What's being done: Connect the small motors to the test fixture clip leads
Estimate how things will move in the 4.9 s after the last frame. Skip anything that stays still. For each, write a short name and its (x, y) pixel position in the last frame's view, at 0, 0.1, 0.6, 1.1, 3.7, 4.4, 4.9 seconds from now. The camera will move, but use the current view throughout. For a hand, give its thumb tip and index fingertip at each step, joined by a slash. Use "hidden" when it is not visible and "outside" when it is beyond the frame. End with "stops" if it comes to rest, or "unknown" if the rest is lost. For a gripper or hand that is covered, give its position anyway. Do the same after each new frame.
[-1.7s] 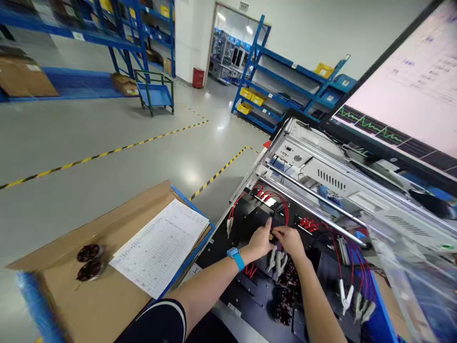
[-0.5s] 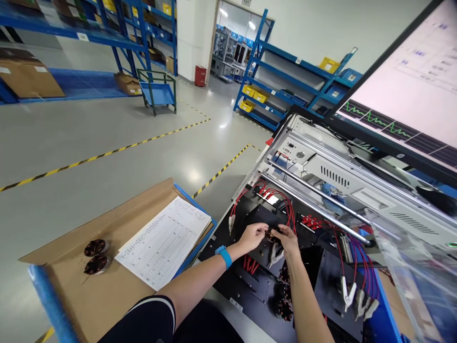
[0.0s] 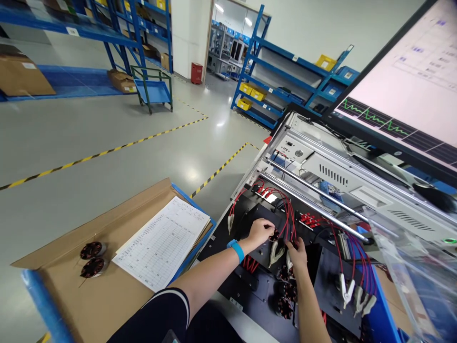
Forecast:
bunch of grey-white clips on red leads: (279, 254) (280, 253) (276, 250) (280, 252) (289, 242) (287, 241) (283, 242)
left hand: (272, 229)/(275, 228) (271, 230)/(275, 228) (270, 230)/(273, 228) (271, 247)/(273, 248) (278, 244)/(275, 245) (279, 245)/(276, 245) (257, 238)/(263, 240)

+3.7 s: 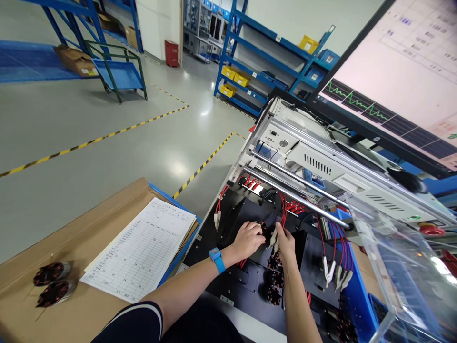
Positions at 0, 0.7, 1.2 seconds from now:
left hand: (266, 241)/(263, 242) (266, 242)/(264, 242) (243, 238)/(249, 239)
right hand: (278, 224)/(275, 230) (286, 227)/(279, 232) (283, 228)/(286, 230)

